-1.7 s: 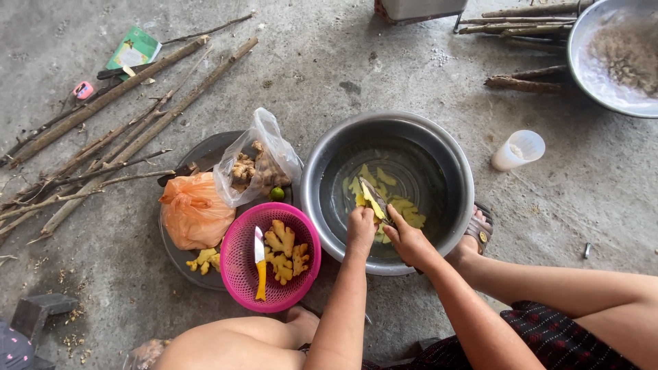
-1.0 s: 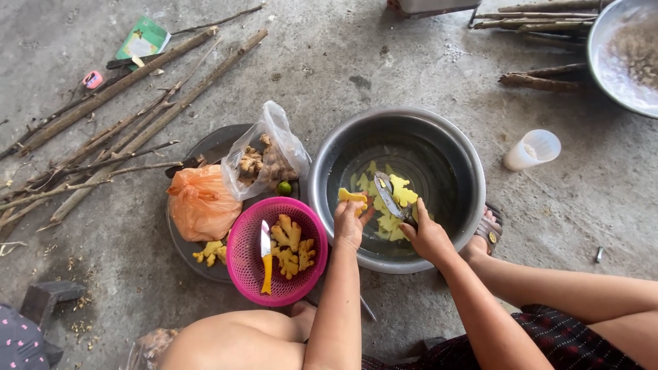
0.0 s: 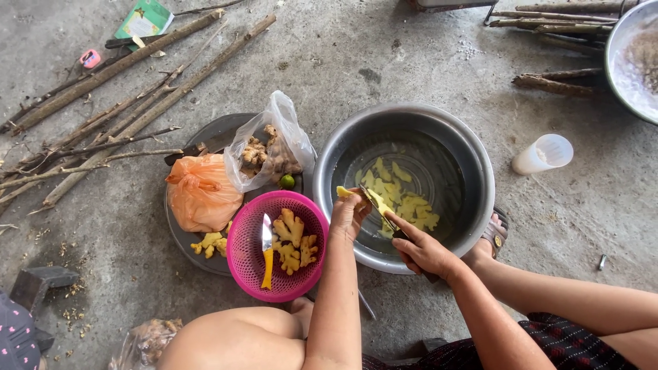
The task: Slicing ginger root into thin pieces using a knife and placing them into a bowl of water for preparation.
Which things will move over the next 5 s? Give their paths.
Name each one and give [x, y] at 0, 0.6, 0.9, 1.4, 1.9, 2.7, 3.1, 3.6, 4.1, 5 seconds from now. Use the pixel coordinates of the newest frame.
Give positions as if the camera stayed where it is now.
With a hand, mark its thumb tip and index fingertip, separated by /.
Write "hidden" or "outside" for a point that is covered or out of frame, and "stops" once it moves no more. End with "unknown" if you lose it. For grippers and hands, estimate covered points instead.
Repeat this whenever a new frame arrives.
dark slotted peeler knife: [391, 222] [403, 228] [408, 227] [408, 221] [391, 214] [394, 211] [395, 211] [395, 209] [404, 212] [409, 207]
peeled ginger piece: [347, 193] [356, 197] [366, 201] [354, 186] [356, 193] [364, 200] [364, 201] [368, 205] [371, 205] [377, 196]
left hand: [362, 197]/[354, 190] [373, 198]/[365, 194] [383, 207]/[373, 203] [375, 188]/[363, 183] [370, 192]/[364, 194] [382, 201]/[373, 205] [383, 205]/[376, 205] [388, 210]/[385, 208] [389, 206]/[385, 204] [398, 193]/[388, 198]
right hand: [399, 241]/[388, 213] [400, 231]/[404, 204] [413, 222]/[403, 205] [407, 226]/[401, 217] [406, 235]/[394, 202] [409, 234]/[399, 200] [410, 235]/[399, 200] [411, 233]/[402, 200] [410, 228]/[414, 199] [416, 229]/[423, 195]

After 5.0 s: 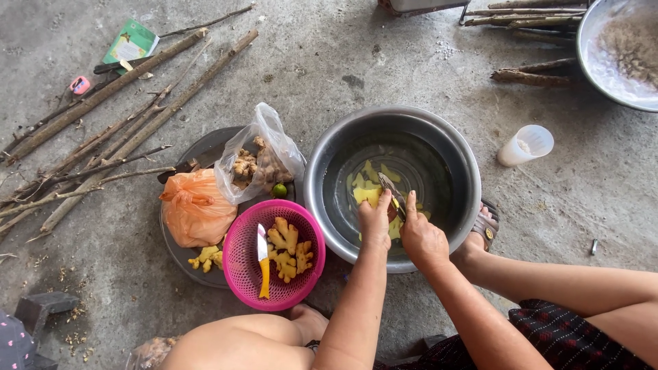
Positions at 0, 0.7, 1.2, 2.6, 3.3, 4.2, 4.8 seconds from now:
dark slotted peeler knife: [399, 205] [398, 206] [405, 210] [446, 193] hidden hidden hidden
peeled ginger piece: [367, 196] [367, 204] [377, 211] [364, 210] hidden [362, 164] [364, 170]
left hand: [387, 191]/[378, 198] [388, 196]/[384, 208] [403, 207]/[391, 213] [374, 218]/[363, 216] [384, 221]/[379, 222] [359, 169]/[356, 163] [333, 160]/[357, 162]
right hand: [407, 226]/[412, 191] [407, 229]/[410, 197] [406, 229]/[420, 199] [428, 217]/[453, 183] [523, 212]/[528, 159] [517, 219]/[513, 191] [505, 243]/[497, 225]

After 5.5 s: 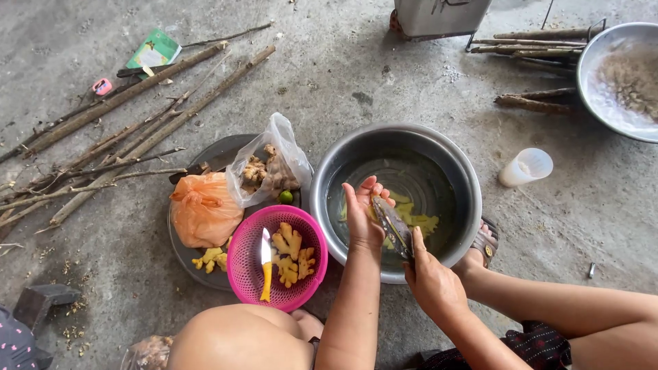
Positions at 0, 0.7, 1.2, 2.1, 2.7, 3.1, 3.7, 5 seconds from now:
dark slotted peeler knife: [399, 235] [394, 237] [394, 228] [396, 224] [416, 218] [402, 221] [394, 224] [392, 222]
peeled ginger piece: [373, 212] [381, 204] [373, 217] [377, 215] [382, 200] [374, 204] [376, 216] [381, 217]
left hand: [342, 185]/[372, 180] [332, 193]/[374, 179] [335, 192]/[375, 176] [348, 186]/[388, 183] [372, 189]/[380, 187] [345, 186]/[372, 181] [338, 184]/[377, 189] [342, 185]/[376, 176]
right hand: [410, 268]/[423, 229] [407, 260]/[418, 228] [406, 254]/[419, 219] [412, 254]/[411, 219] [415, 249]/[419, 219] [408, 251]/[415, 222] [409, 258]/[416, 254] [412, 250]/[411, 247]

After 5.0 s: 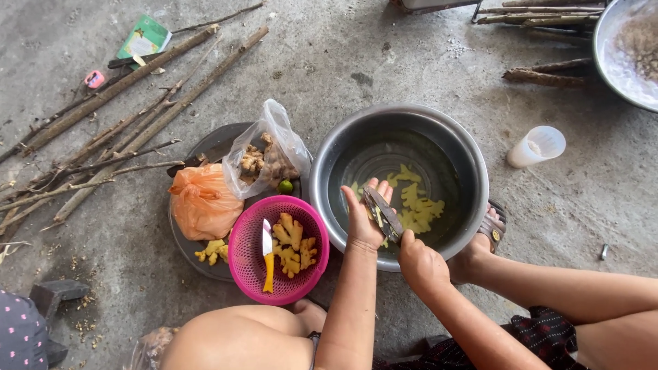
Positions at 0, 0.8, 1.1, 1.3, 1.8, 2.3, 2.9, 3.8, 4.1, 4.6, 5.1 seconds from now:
left hand: [337, 185]/[372, 174] [356, 190]/[378, 183] [336, 189]/[378, 176] [340, 188]/[385, 175] [344, 190]/[394, 178] [348, 200]/[387, 194] [343, 186]/[386, 173] [340, 189]/[381, 178] [348, 187]/[384, 179] [358, 189]/[375, 190] [368, 192]/[377, 204]

